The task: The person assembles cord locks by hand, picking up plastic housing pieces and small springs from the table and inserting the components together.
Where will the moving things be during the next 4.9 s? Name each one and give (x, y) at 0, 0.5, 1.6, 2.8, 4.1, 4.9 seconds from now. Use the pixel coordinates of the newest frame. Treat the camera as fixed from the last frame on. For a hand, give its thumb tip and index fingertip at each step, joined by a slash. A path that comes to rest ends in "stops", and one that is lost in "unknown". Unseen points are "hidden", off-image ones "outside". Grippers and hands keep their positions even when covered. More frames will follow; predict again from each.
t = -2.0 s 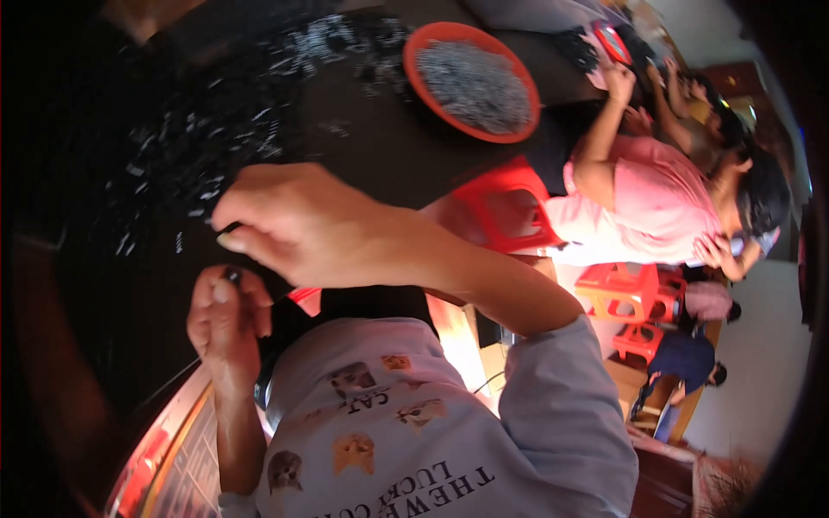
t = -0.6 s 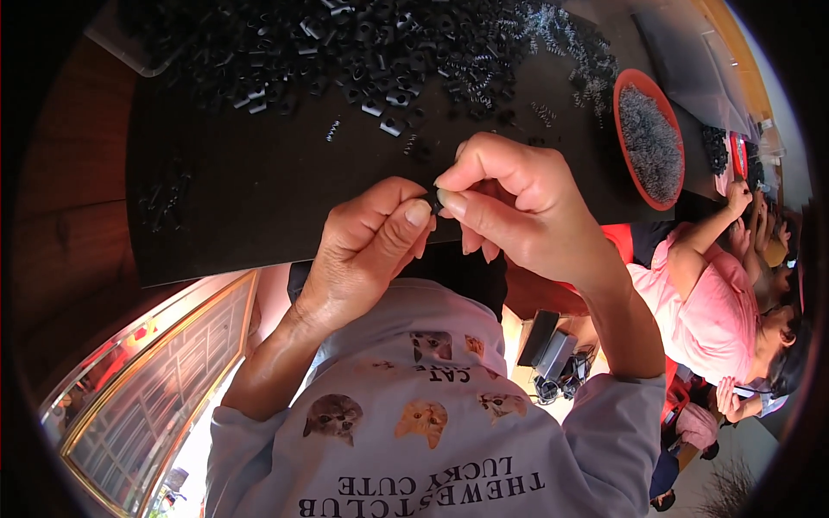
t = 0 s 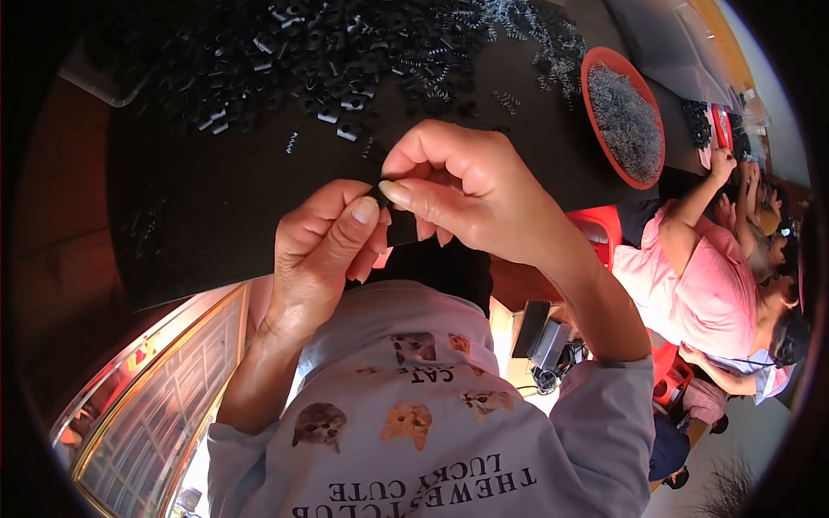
black cord lock housing: hidden hidden hidden (388, 197) (370, 179) hidden
left hand: (366, 195)/(385, 215) (366, 193)/(398, 206) (407, 213)/(416, 228) (374, 197)/(396, 213) (363, 174)/(385, 173) (350, 176)/(378, 163)
right hand: (395, 190)/(395, 180) (388, 226)/(402, 174) (417, 5)/(419, 1) (418, 197)/(398, 171) (418, 168)/(414, 174) (392, 214)/(394, 172)

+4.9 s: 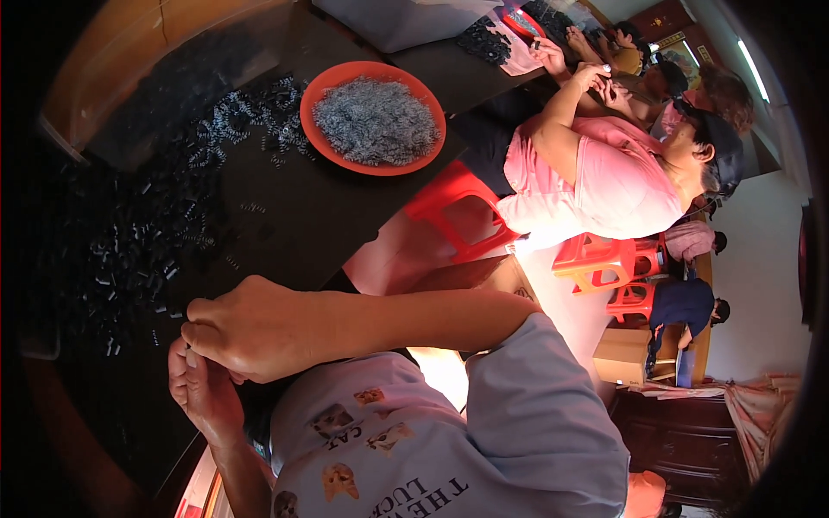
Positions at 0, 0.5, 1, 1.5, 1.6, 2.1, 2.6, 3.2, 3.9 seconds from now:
black cord lock housing: hidden hidden (202, 341) (202, 350) (207, 347) (228, 348) (232, 343) (235, 339) (214, 351)
left hand: (185, 358)/(199, 332) (195, 344)/(215, 336) (193, 346)/(217, 344) (195, 350)/(218, 347) (202, 350)/(223, 345) (226, 355)/(241, 356) (229, 351)/(245, 356) (229, 353)/(245, 353) (209, 356)/(227, 356)
right hand: (229, 361)/(205, 338) (220, 335)/(211, 323) (185, 262)/(181, 251) (195, 272)/(186, 262) (210, 268)/(199, 260) (214, 238)/(212, 238) (205, 273)/(188, 273) (219, 252)/(218, 248) (216, 289)/(206, 278)

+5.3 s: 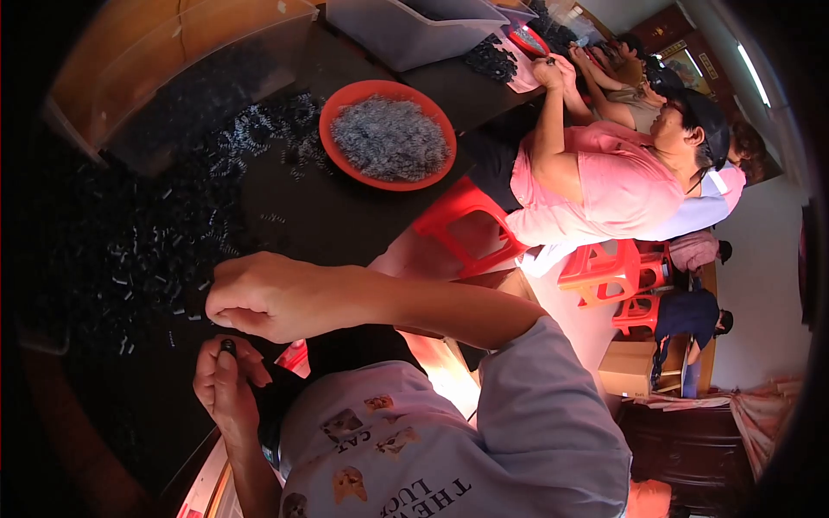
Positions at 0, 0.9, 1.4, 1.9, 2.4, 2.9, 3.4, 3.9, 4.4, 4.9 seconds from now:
black cord lock housing: (228, 346) (231, 341) (250, 334) (249, 338) (252, 341) (227, 339) (218, 336) (223, 337) hidden hidden
black cord lock plunger: hidden (233, 324) (239, 326) (246, 332) (250, 339) (227, 329) hidden hidden hidden hidden
left hand: (218, 349)/(241, 351) (221, 347)/(240, 342) (237, 342)/(257, 339) (237, 345)/(261, 348) (245, 344)/(263, 351) (217, 342)/(233, 339) (209, 338)/(232, 337) (205, 348)/(230, 333) (222, 337)/(239, 328) (250, 343)/(265, 360)
right hand: (228, 319)/(223, 317) (242, 321)/(239, 314) (249, 326)/(246, 321) (252, 329)/(248, 322) (255, 338)/(259, 335) (228, 330)/(232, 326) (237, 358)/(233, 320) (236, 347)/(232, 311) (250, 346)/(231, 318) (263, 353)/(268, 329)

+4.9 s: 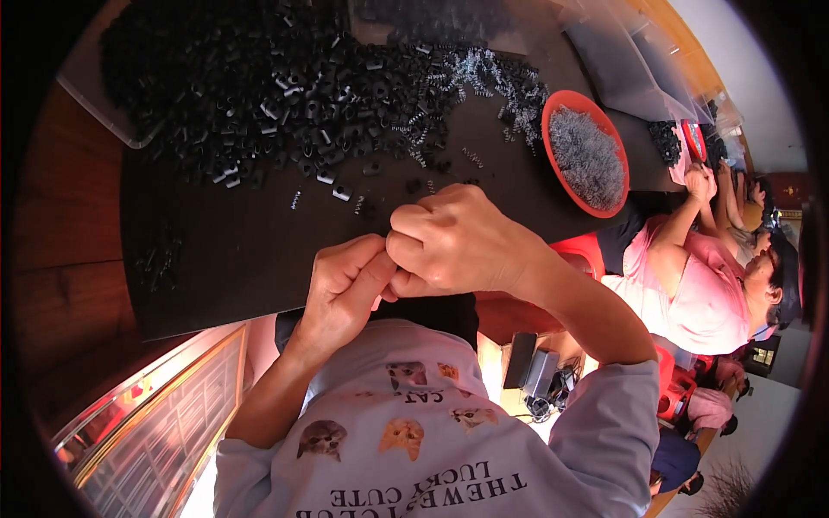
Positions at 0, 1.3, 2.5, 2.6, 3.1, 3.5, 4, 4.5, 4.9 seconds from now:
black cord lock housing: hidden (404, 172) (399, 236) (399, 236) (399, 237) (389, 238) (369, 237) (379, 236) (389, 244)
small metal spring: hidden hidden hidden hidden hidden (406, 208) (396, 222) (386, 236) (395, 244)
left hand: (391, 253)/(393, 277) (400, 248)/(414, 260) (394, 241)/(399, 248) (394, 242)/(399, 249) (395, 242)/(398, 246) (381, 238)/(392, 243) (363, 239)/(375, 236) (370, 239)/(387, 239) (383, 247)/(393, 251)
right hand: (397, 270)/(428, 251) (412, 176)/(418, 166) (488, 156)/(480, 141) (490, 154)/(479, 137) (507, 147)/(487, 126) (415, 205)/(418, 205) (382, 222)/(382, 232) (399, 249)/(393, 218) (447, 209)/(443, 195)

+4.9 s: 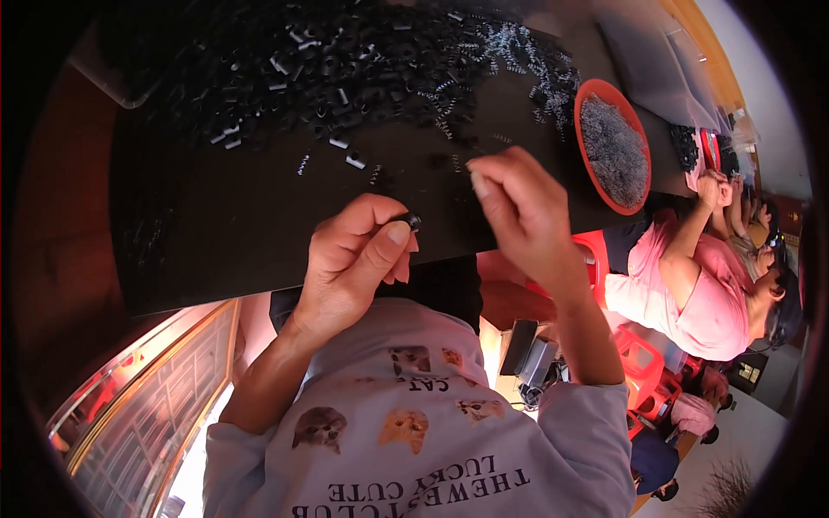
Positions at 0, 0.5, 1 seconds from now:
right hand: (473, 188)/(472, 172) (448, 157)/(433, 136) (451, 153)/(426, 132)

